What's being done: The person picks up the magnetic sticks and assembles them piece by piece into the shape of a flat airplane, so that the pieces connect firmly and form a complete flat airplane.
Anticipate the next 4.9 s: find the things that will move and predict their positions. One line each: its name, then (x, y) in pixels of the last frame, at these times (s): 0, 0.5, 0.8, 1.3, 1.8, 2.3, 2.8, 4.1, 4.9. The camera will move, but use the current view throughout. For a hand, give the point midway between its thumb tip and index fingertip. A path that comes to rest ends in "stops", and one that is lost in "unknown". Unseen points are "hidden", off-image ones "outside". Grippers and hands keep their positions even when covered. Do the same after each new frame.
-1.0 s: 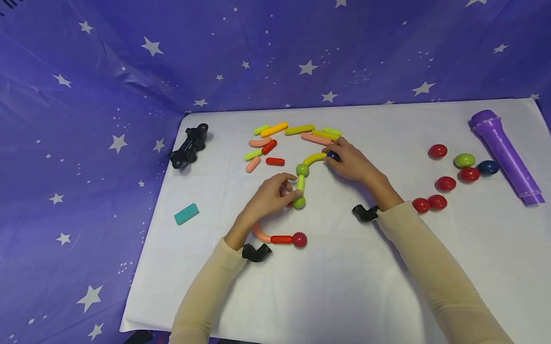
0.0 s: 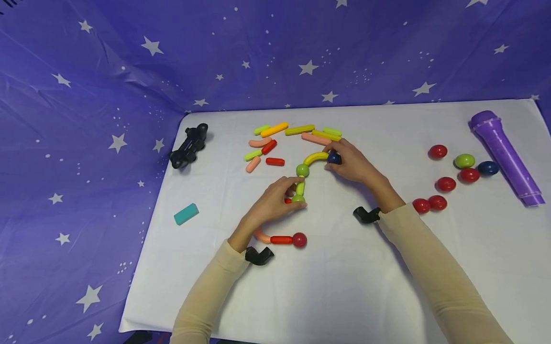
long straight pink stick: (316, 139) (316, 139) (316, 139) (316, 139) (316, 139) (316, 139) (318, 142) (340, 191) (336, 184)
left hand: (304, 194) (304, 194) (303, 193) (304, 193) (303, 192) (305, 152) (313, 144) (341, 197) (337, 189)
right hand: (323, 160) (326, 158) (326, 157) (327, 157) (371, 162) (372, 155) (346, 162) (338, 154) (334, 155)

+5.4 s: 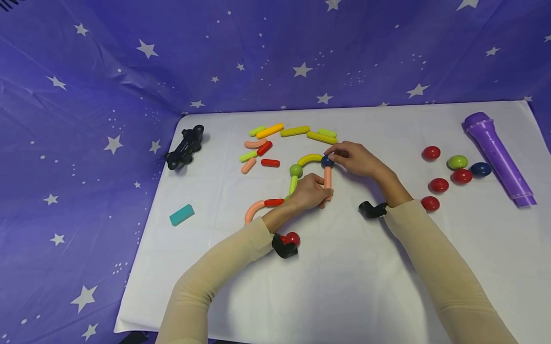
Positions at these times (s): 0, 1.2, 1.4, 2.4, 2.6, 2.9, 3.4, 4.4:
red magnetic ball: hidden hidden (411, 207) (361, 204) (336, 206) (335, 202) (333, 201) (330, 200)
red magnetic ball: (430, 204) (430, 204) (432, 210) (444, 241) (442, 249) (442, 255) (441, 256) hidden
left hand: (329, 188) (300, 185) (293, 196) stops
right hand: (328, 156) (346, 162) (378, 180) (352, 208) (330, 211) (327, 207) (324, 206) (332, 204)

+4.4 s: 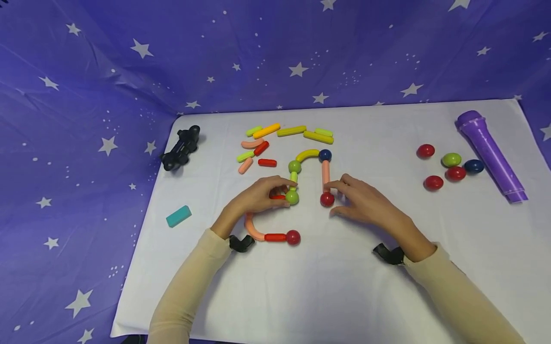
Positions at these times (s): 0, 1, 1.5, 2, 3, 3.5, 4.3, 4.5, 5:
red magnetic ball: hidden (414, 236) (393, 199) (397, 200) stops
short red stick: (267, 162) (267, 162) (267, 162) (268, 162) (312, 200) (311, 198) (308, 197) stops
left hand: (290, 197) (271, 199) (262, 174) (267, 164) (308, 201) (307, 199) (260, 203) (260, 202) (259, 199)
right hand: (329, 203) (407, 239) (387, 201) (394, 199) (324, 205) (323, 202) stops

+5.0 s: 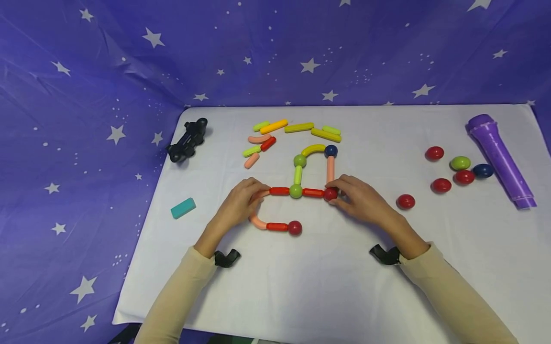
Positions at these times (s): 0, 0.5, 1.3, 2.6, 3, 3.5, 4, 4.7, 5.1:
red magnetic ball: (405, 202) (405, 202) (405, 202) (405, 202) (405, 202) (405, 202) (416, 204) (425, 215) (339, 240)
short straight pink stick: (251, 161) (251, 161) (251, 161) (255, 166) (290, 242) (292, 236) stops
left hand: (265, 195) (266, 190) (263, 181) (255, 167) (287, 241) (291, 239) (291, 239) (292, 237) (275, 221)
right hand: (328, 197) (328, 192) (328, 188) (327, 187) (327, 189) (333, 191) (399, 194) (413, 214) (334, 244)

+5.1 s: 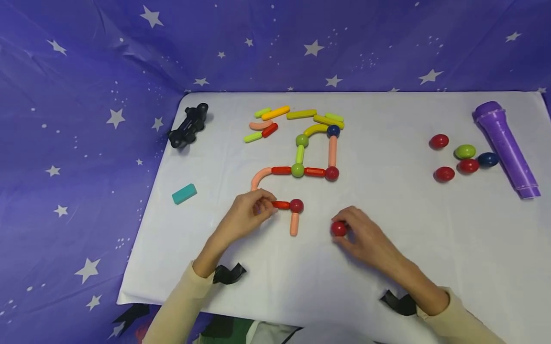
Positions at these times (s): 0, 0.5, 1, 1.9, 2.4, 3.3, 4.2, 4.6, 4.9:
red magnetic ball: (339, 228) (295, 247) (291, 241) stops
curved pink stick: (260, 126) (260, 126) (260, 126) (260, 126) (260, 126) (261, 126) (293, 188) (303, 196) (301, 195)
left hand: (275, 209) (273, 204) (273, 204) (272, 204) (272, 204) (254, 124) (283, 188) (295, 196) (292, 194)
right hand: (334, 232) (290, 255) (285, 248) (286, 248) (285, 246) (328, 180) (312, 196) (307, 199) (306, 197)

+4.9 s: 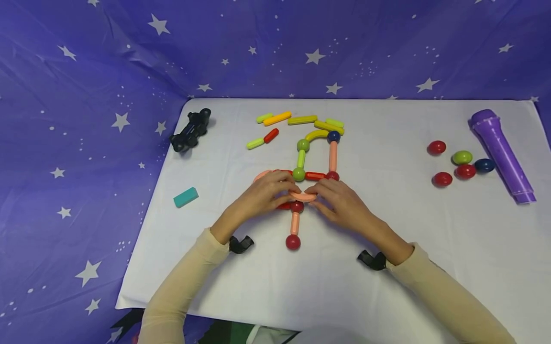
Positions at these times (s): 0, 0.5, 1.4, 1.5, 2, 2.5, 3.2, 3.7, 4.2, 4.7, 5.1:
curved pink stick: (303, 198) (254, 155) (304, 264) (304, 263) (308, 262) (309, 260) (307, 258) (300, 259) (302, 260) (308, 268) (303, 257)
left hand: (294, 197) (249, 156) (297, 261) (297, 261) (300, 258) (301, 256) (296, 256) (288, 255) (297, 261) (315, 276) (309, 262)
right hand: (308, 200) (328, 187) (334, 183) stops

